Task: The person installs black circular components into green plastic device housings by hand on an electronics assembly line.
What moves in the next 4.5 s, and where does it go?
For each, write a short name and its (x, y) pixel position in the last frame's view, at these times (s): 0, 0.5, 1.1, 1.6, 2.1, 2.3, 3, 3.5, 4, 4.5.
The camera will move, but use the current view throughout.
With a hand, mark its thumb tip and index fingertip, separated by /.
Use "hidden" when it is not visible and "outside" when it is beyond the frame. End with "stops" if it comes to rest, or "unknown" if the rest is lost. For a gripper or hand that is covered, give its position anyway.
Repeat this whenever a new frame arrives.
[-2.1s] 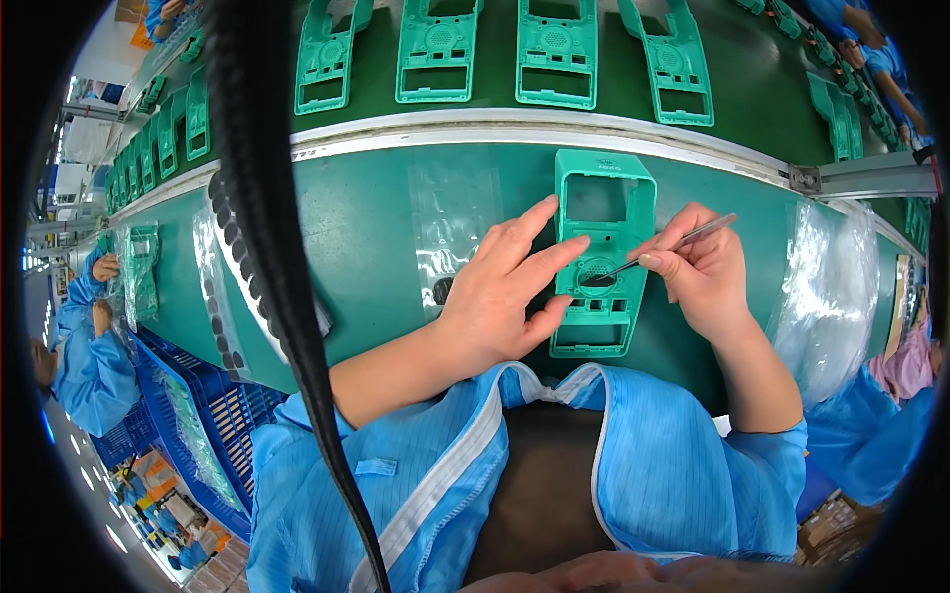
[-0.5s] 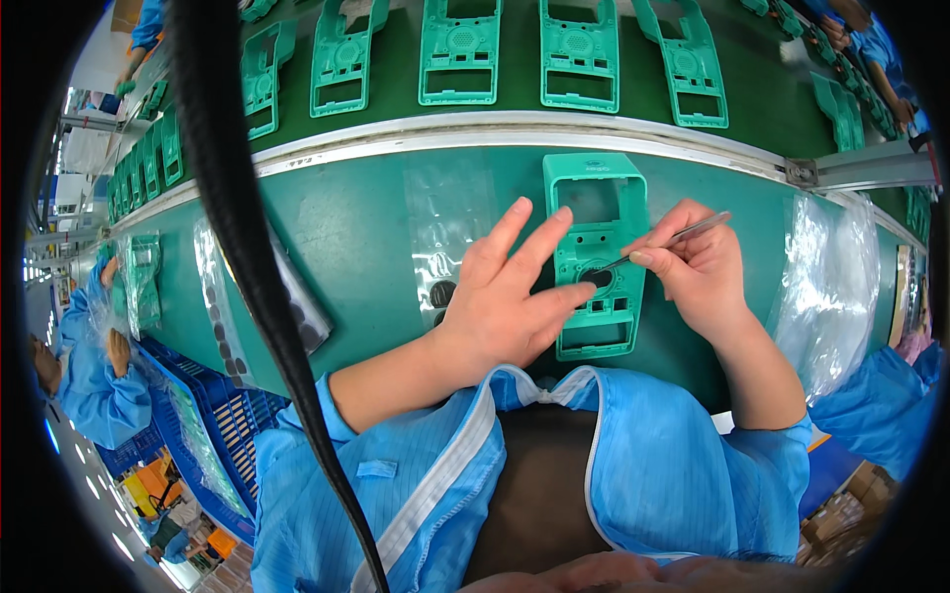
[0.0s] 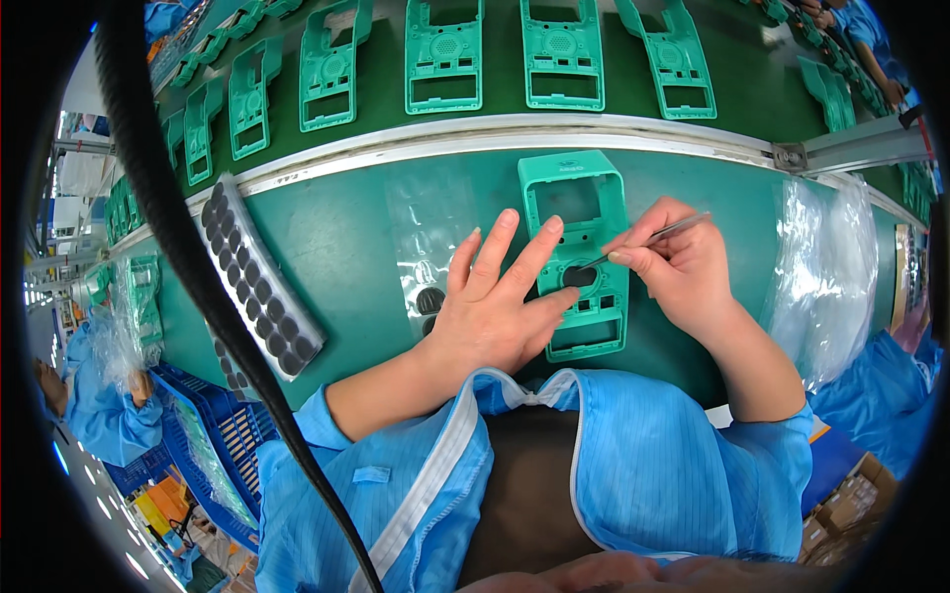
right hand: (619, 251)/(633, 248) (633, 240)/(651, 235) (618, 244)/(636, 241) (616, 244)/(633, 241) (621, 243)/(637, 239) (621, 243)/(638, 237) (617, 245)/(632, 237) (615, 244)/(631, 240) (612, 245)/(627, 243) (613, 246)/(625, 249)

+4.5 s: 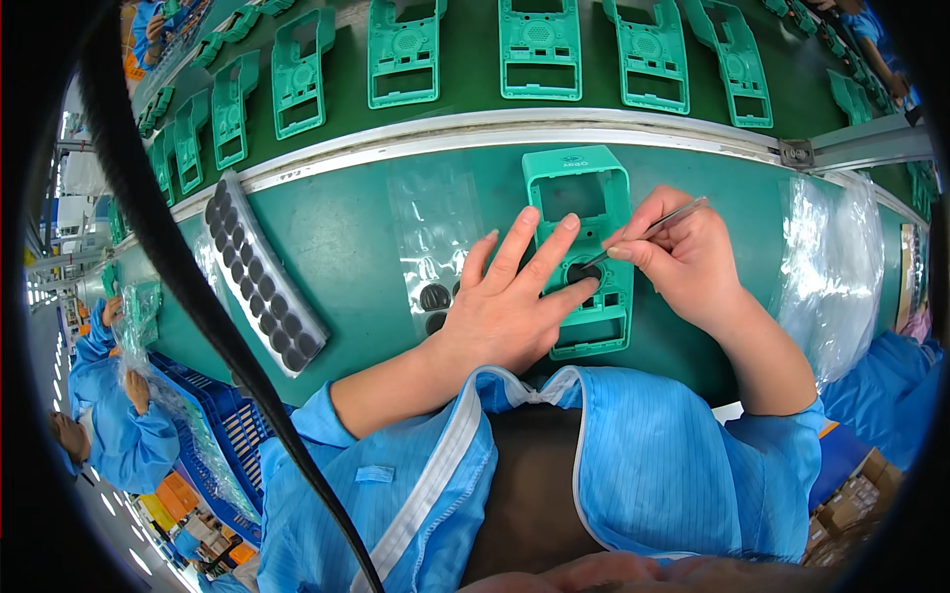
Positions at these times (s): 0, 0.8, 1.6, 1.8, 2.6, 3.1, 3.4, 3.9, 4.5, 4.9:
metal tweezers: (647, 233) (711, 199) (651, 277) (668, 274) (739, 258) (784, 247) (566, 209) (546, 231) (548, 249) (688, 149)
green plastic housing: (582, 254) (581, 254) (609, 266) (903, 320) (799, 70) stops
clear sheet of black discs: (438, 252) (438, 252) (438, 252) (438, 252) (455, 242) (438, 198) (502, 231) (521, 253) (521, 238) (461, 262)
black circular pad: (583, 273) (582, 268) (600, 256) (836, 271) hidden hidden hidden hidden hidden hidden
black circular pad: hidden hidden hidden hidden hidden hidden (462, 272) (485, 288) (564, 219) (626, 165)
black circular pad: hidden hidden hidden hidden hidden hidden (494, 263) (519, 286) (478, 280) (449, 275)
left hand: (546, 305)/(585, 290) (542, 310)/(587, 286) (539, 304)/(560, 248) (500, 266)/(471, 186) (440, 224)/(411, 167) (393, 194)/(371, 142) (454, 222)/(406, 163) (479, 267)/(505, 237) (476, 258)/(508, 224) (398, 243)/(360, 161)
right hand: (616, 243)/(628, 246) (674, 208)/(691, 194) (640, 300)/(653, 290) (827, 315)/(827, 303) (829, 133)/(832, 138) (817, 207)/(780, 217) (549, 218)/(555, 217) (522, 256)/(525, 246) (509, 267)/(520, 256) (689, 143)/(698, 144)

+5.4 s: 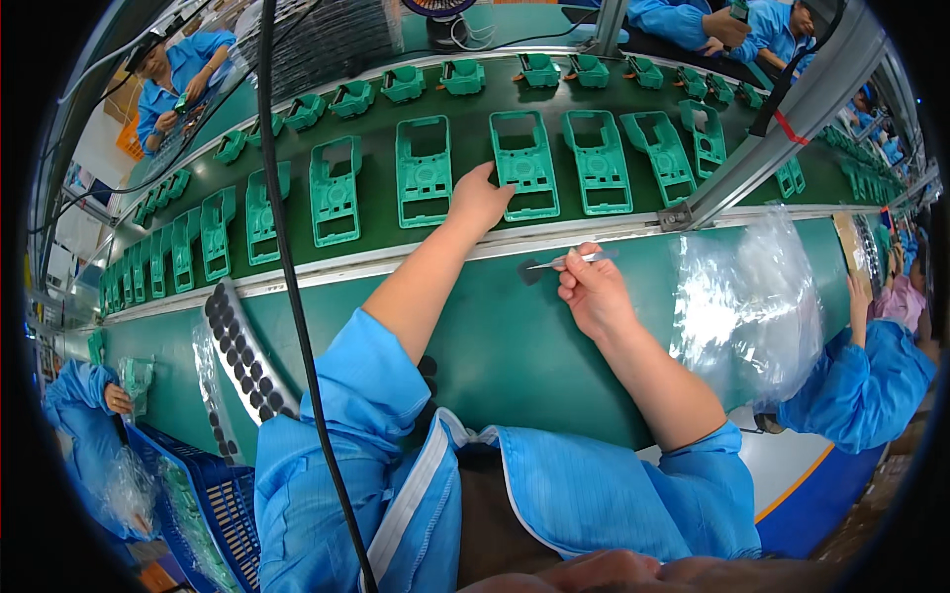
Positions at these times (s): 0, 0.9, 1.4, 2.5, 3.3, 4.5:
metal tweezers: (572, 261) (537, 313) (532, 314) (529, 314) (525, 315) (532, 305)
green plastic housing: (522, 165) (480, 326) hidden (471, 322) stops
black circular pad: (530, 271) (478, 343) (468, 339) stops
left hand: (508, 187)/(489, 160) (465, 373)/(451, 306) unknown
right hand: (575, 253)/(583, 253) (520, 320)/(539, 308) (512, 325)/(529, 315) (510, 324)/(522, 318) (506, 324)/(517, 320) (513, 315)/(527, 302)

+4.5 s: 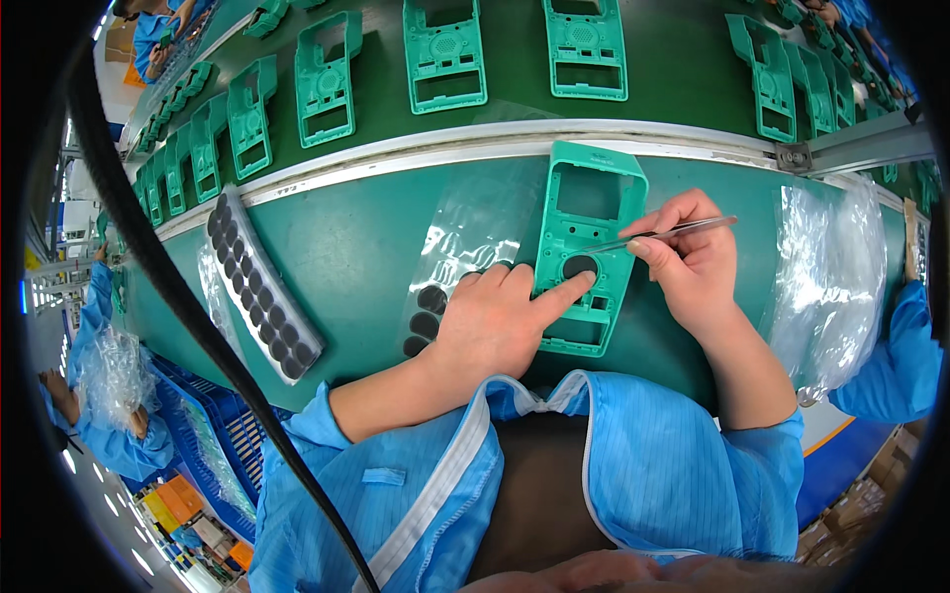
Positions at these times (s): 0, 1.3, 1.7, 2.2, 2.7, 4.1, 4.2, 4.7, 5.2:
metal tweezers: (665, 234) hidden hidden (688, 158) (549, 207) (544, 244) (543, 244) (519, 251) (559, 329)
green plastic housing: (586, 249) (592, 235) (702, 92) (728, 54) stops
clear sheet of black discs: (457, 267) (457, 267) (457, 267) (427, 265) (504, 245) (469, 277) (469, 277) (464, 279) (408, 288)
black circular pad: (579, 267) (603, 284) (712, 103) (709, 51) stops
black circular pad: hidden (453, 271) (453, 271) (444, 270) (511, 259) (488, 306) (487, 307) (478, 304) (466, 340)
black circular pad: hidden hidden hidden hidden (474, 272) (452, 329) (451, 329) (444, 330) (394, 323)
left hand: (536, 311)/(584, 281) (536, 298)/(555, 242) (450, 256)/(409, 185) (430, 259)/(397, 179) (493, 208)/(490, 206) (459, 239)/(493, 219) (458, 238)/(492, 220) (452, 237)/(487, 220) (394, 242)/(394, 197)
right hand: (637, 243)/(659, 229) (623, 323)/(622, 293) (721, 144)/(720, 151) (693, 118)/(664, 126) (564, 185)/(553, 200) (533, 249)/(544, 234) (532, 248)/(543, 233) (508, 256)/(518, 242) (554, 342)/(580, 341)

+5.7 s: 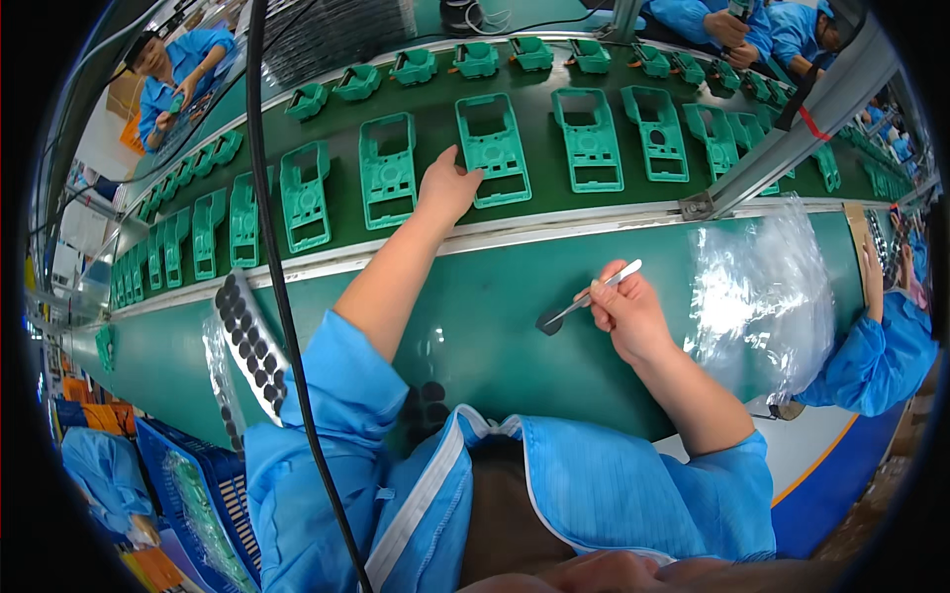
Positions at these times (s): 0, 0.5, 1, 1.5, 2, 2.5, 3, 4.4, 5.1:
metal tweezers: (594, 292) (596, 275) (524, 292) (518, 294) (513, 295) (510, 293) (504, 294) (499, 310) (491, 326)
green plastic housing: (493, 150) (503, 306) (533, 316) (536, 320) (531, 320) (527, 318) (519, 318) (501, 318) (481, 313)
black circular pad: (549, 322) (557, 311) (486, 328) (486, 328) (482, 328) (480, 326) (474, 327) (466, 326) (458, 323)
left hand: (478, 174)/(460, 149) (464, 341)/(463, 302) (457, 356)/(453, 301) (460, 358)/(467, 320) (455, 359)/(463, 327) (453, 357)/(461, 329) (450, 356)/(465, 341) (431, 349)/(455, 328) (428, 349)/(454, 323)
right hand: (598, 282)/(605, 282) (600, 263)/(608, 259) (513, 294)/(527, 281) (507, 298)/(519, 288) (502, 297)/(514, 287) (497, 296)/(511, 286) (492, 298)/(504, 287) (485, 317)/(491, 305) (489, 337)/(501, 336)

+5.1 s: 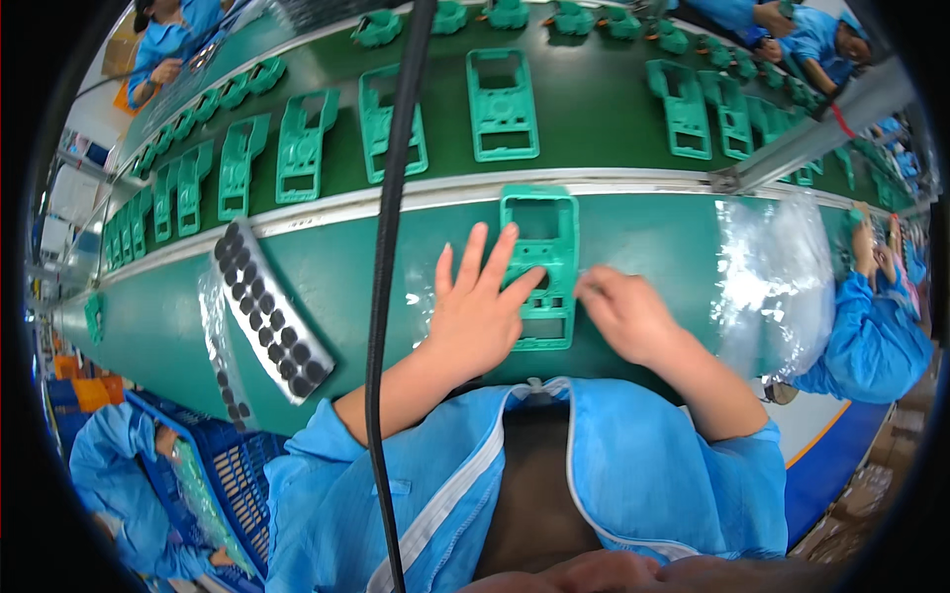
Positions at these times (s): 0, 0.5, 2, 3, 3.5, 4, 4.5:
metal tweezers: (585, 282) hidden (523, 298) (598, 254) (577, 250) (599, 245) (557, 228)
green plastic housing: (539, 268) (554, 239) (649, 96) stops
green plastic housing: (390, 123) (390, 123) (390, 123) (390, 123) (426, 122) (503, 260) (486, 257)
clear sheet of black discs: (430, 314) (430, 314) (475, 322) (434, 311) stops
black circular pad: (539, 277) (553, 243) (649, 100) stops
black circular pad: hidden (432, 354) (478, 351) (540, 296) (524, 292) (537, 289) (500, 276)
left hand: (509, 306)/(543, 277) (437, 257)/(406, 202) (472, 322)/(459, 268) (415, 316)/(408, 252) (405, 129)/(376, 96) (483, 288)/(465, 222) (479, 304)/(473, 236)
right hand: (586, 293)/(593, 292) (585, 261)/(596, 267) (507, 308)/(517, 305) (602, 247)/(613, 238) (578, 245)/(585, 239) (599, 239)/(609, 232) (543, 232)/(559, 222)

